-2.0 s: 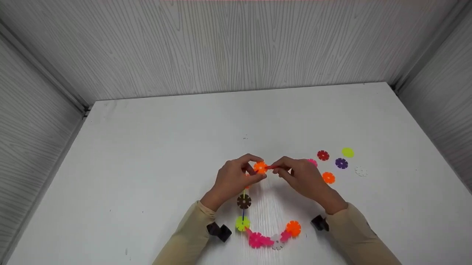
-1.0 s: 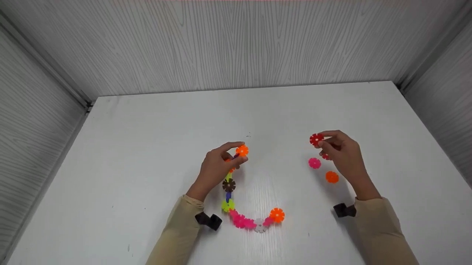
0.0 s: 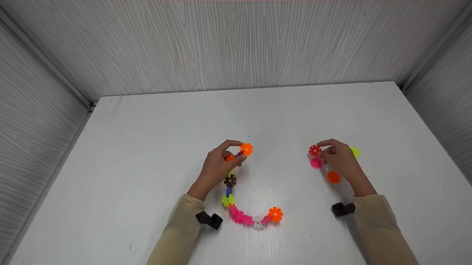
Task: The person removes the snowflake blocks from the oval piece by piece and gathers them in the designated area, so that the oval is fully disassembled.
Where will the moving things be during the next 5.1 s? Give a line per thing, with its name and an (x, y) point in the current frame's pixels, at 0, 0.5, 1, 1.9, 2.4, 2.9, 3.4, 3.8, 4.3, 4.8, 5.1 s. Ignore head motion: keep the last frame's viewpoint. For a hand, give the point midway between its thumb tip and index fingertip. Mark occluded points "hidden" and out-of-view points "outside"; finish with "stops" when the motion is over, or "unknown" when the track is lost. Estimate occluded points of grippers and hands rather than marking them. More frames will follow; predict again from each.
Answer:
chain of colorful snowflake blocks: hidden (226, 199) (224, 199) (223, 196) (225, 198) (227, 200) (227, 200) (229, 200) (231, 201) (228, 197) (210, 187)
orange snowflake block: hidden (249, 151) (251, 153) (259, 158) (264, 163) (270, 169) (272, 170) (273, 170) (277, 170) (289, 160) (319, 149)
purple snowflake block: hidden (240, 156) (243, 157) (249, 160) (256, 164) (260, 168) (261, 168) (262, 168) (265, 169) (262, 164) (235, 149)

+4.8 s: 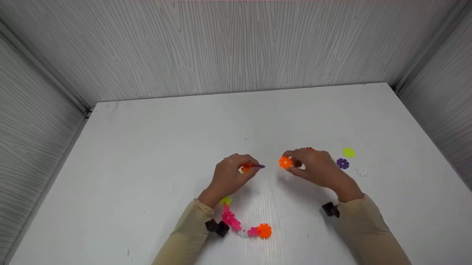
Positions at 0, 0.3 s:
chain of colorful snowflake blocks: (226, 200) (207, 190)
orange snowflake block: (285, 162) (315, 151)
purple snowflake block: (258, 166) (232, 152)
left hand: (253, 162) (230, 151)
right hand: (285, 160) (313, 150)

